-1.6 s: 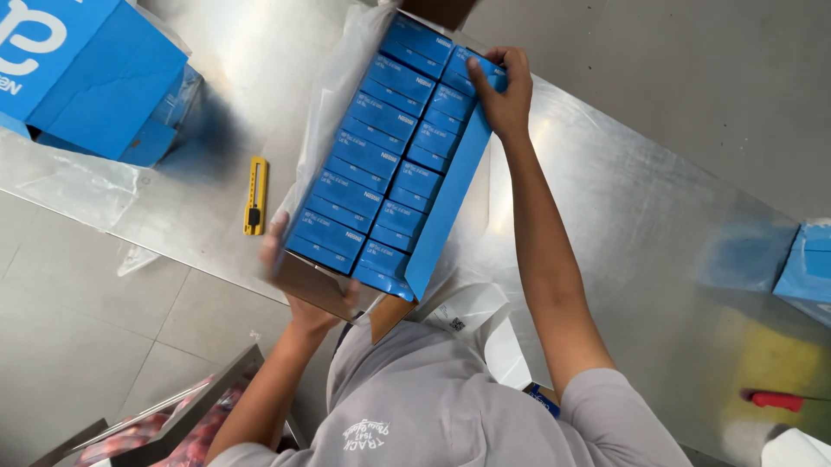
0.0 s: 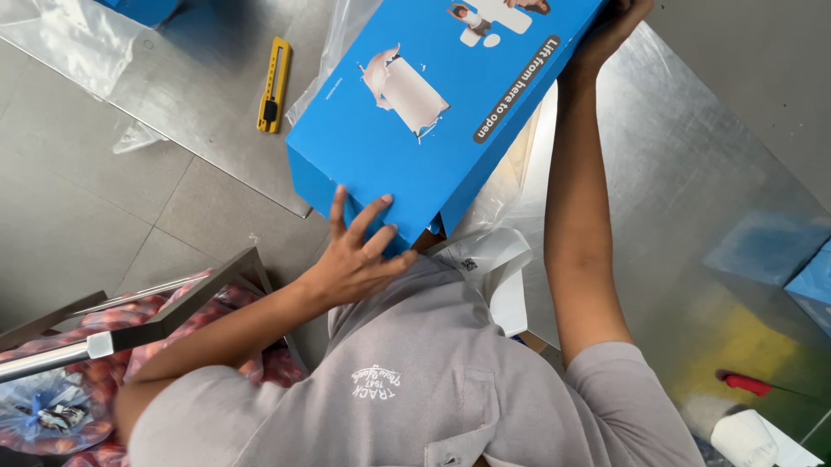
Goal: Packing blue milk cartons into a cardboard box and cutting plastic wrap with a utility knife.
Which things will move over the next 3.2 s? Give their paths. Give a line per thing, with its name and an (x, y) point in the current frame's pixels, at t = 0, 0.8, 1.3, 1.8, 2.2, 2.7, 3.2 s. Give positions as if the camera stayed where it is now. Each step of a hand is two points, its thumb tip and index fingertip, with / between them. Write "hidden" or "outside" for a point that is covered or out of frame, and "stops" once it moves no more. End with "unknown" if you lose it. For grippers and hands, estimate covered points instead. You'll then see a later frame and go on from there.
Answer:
opened blue milk case with cartons: (441, 104) (450, 99) (429, 69) outside outside outside outside
loose clear plastic wrap: (332, 52) (339, 31) outside outside outside outside hidden
left hand: (409, 267)/(411, 260) (425, 263)/(431, 257) (385, 226)/(389, 239) (282, 38)/outside outside outside outside

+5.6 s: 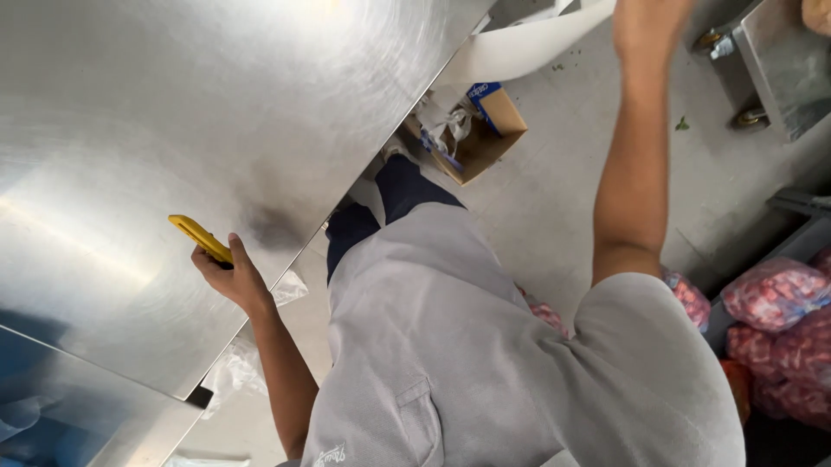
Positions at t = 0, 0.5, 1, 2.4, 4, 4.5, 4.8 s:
yellow utility knife: (201, 240) (207, 197) (196, 189) (223, 165) hidden outside outside
left hand: (231, 235)/(214, 240) (240, 201)/(218, 204) (238, 200)/(215, 208) (245, 192)/(220, 194) unknown

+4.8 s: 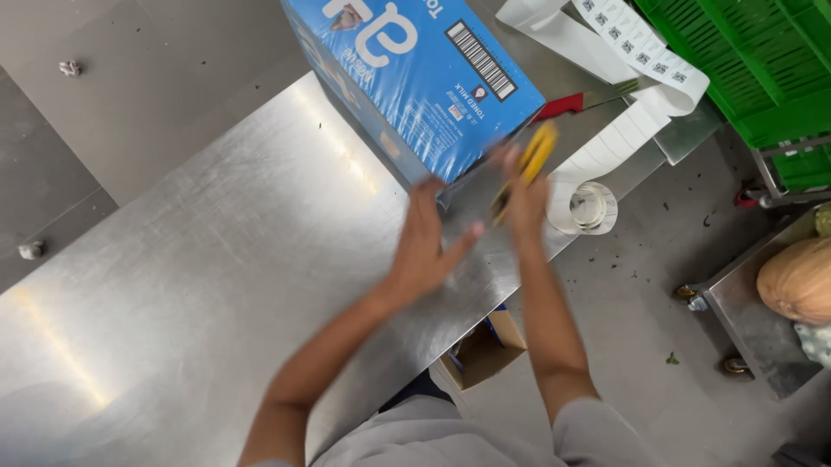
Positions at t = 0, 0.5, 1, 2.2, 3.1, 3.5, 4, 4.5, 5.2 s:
shrink-wrapped blue milk case: (413, 80) (432, 80) (434, 123) outside outside outside (99, 453) (199, 301) (202, 319)
yellow utility knife: (525, 171) (562, 116) (573, 170) (278, 382) outside outside outside (107, 210) (335, 334)
clear plastic shrink wrap: (413, 97) (433, 89) (436, 130) outside outside outside (111, 441) (205, 296) (207, 315)
left hand: (469, 221)/(441, 184) outside (328, 40)/(326, 42) outside outside outside outside outside (8, 297)/(57, 279)
right hand: (513, 150)/(499, 147) (549, 97)/(539, 115) (561, 157)/(545, 168) (262, 394)/(268, 376) outside outside outside (89, 224)/(142, 215) (312, 339)/(306, 333)

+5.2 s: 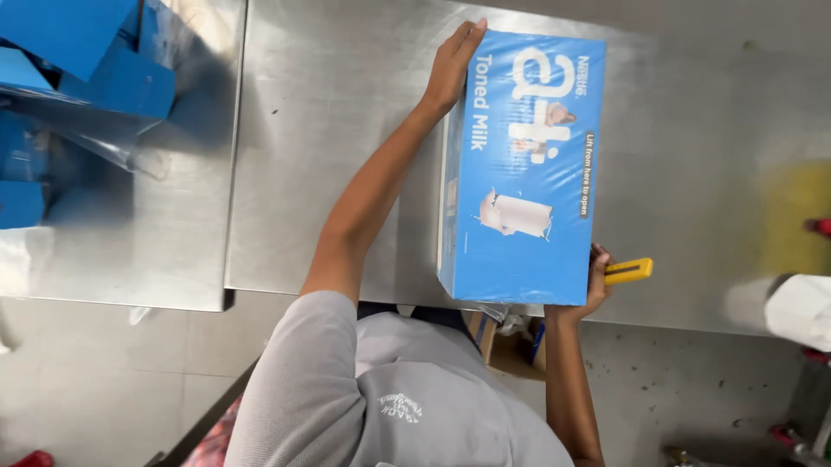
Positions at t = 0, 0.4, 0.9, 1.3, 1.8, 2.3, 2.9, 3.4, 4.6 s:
shrink-wrapped blue milk case: (525, 169) (405, 158) (370, 125) (347, 119) (327, 92) (332, 100) (344, 105) (351, 111) (336, 129)
yellow utility knife: (623, 272) (495, 261) (467, 170) (479, 166) (468, 172) (426, 64) (437, 52) (445, 93) (415, 252)
clear plastic shrink wrap: (525, 169) (405, 158) (370, 125) (347, 119) (332, 94) (345, 104) (347, 107) (351, 111) (344, 142)
left hand: (478, 33)/(482, 49) (338, 0)/(368, 9) (238, 186)/(261, 148) (249, 206)/(266, 166) (303, 231)/(245, 197) (339, 228)/(296, 184) (354, 245)/(323, 203) (366, 244)/(339, 197) (324, 242)/(322, 226)
right hand: (601, 259)/(587, 250) (478, 248)/(460, 250) (461, 181)/(464, 160) (493, 180)/(473, 162) (479, 185)/(459, 170) (441, 70)/(419, 83) (450, 55)/(430, 76) (456, 96)/(438, 116) (426, 264)/(411, 274)

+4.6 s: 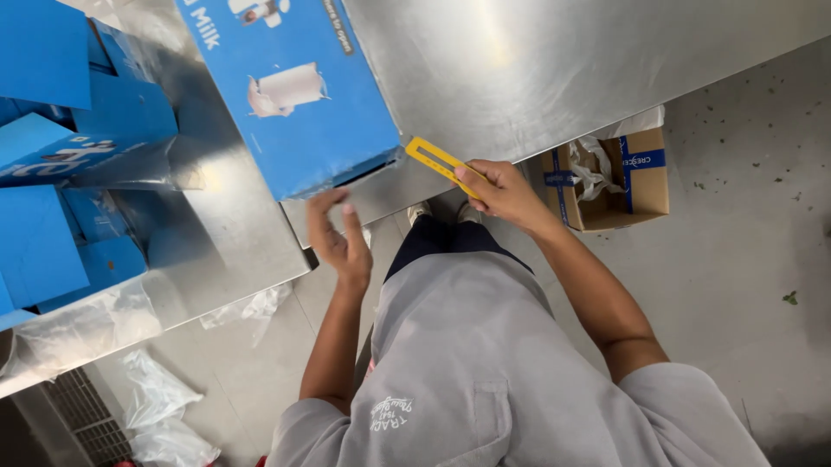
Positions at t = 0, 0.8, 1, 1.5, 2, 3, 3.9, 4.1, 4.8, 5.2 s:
shrink-wrapped blue milk case: (288, 80) (308, 89) (317, 90) (315, 73) (305, 52) (308, 81) (322, 74) (313, 78) (309, 67) (309, 67)
yellow utility knife: (444, 166) (436, 178) (425, 182) (410, 196) (466, 215) (478, 186) (464, 166) (577, 116) (528, 155) (589, 109)
clear plastic shrink wrap: (305, 91) (381, 117) (390, 117) (394, 125) (391, 129) (395, 110) (395, 110) (395, 123) (390, 119) (392, 92)
left hand: (346, 204)/(336, 189) (377, 150)/(380, 160) (381, 151)/(384, 157) (401, 148)/(404, 156) (410, 156)/(412, 159) (425, 202)/(423, 199) (387, 166)/(383, 155) (399, 177)/(402, 149) (394, 177)/(396, 175) (457, 139)/(454, 139)
right hand: (460, 173)/(452, 191) (445, 204)/(442, 196) (433, 206)/(434, 194) (410, 228)/(420, 211) (461, 238)/(463, 236) (474, 211)/(473, 211) (493, 164)/(484, 145) (565, 122)/(572, 104) (531, 176)/(540, 152) (579, 131)/(594, 109)

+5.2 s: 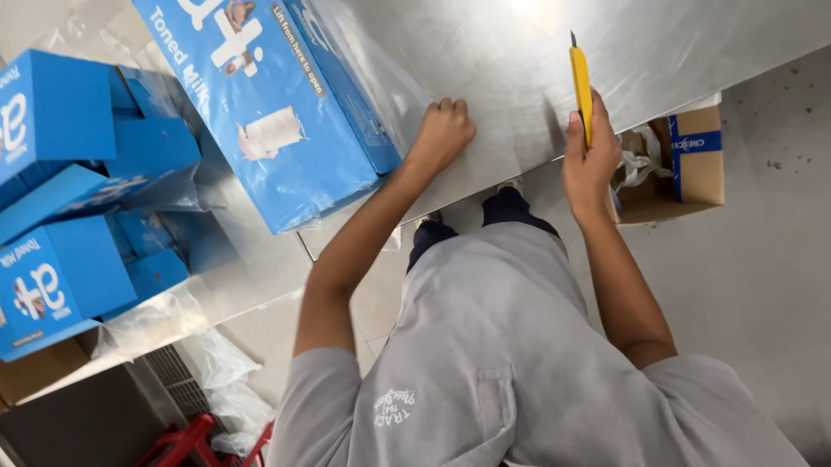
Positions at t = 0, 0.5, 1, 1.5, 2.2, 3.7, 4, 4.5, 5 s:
shrink-wrapped blue milk case: (266, 97) (266, 97) (288, 64) (263, 115) (258, 142) (258, 142) (258, 142) (258, 142) (296, 83)
yellow utility knife: (582, 91) outside outside (471, 108) (418, 205) (436, 177) (449, 176) (453, 158) (464, 158)
clear plastic shrink wrap: (383, 91) (391, 64) (415, 74) (311, 202) (297, 211) (341, 209) (341, 205) (373, 220) (388, 190)
left hand: (455, 132)/(451, 132) (437, 162)/(448, 132) (413, 147)/(393, 130) (216, 211)/(184, 241) (356, 210)/(351, 205) (385, 247)/(385, 242) (388, 241)/(389, 236) (404, 177)/(405, 163) (432, 133)/(432, 120)
right hand: (572, 116)/(589, 90) outside outside (482, 122)/(462, 134) (440, 218)/(434, 194) (455, 188)/(453, 169) (465, 189)/(469, 172) (465, 173)/(459, 185) (475, 173)/(461, 185)

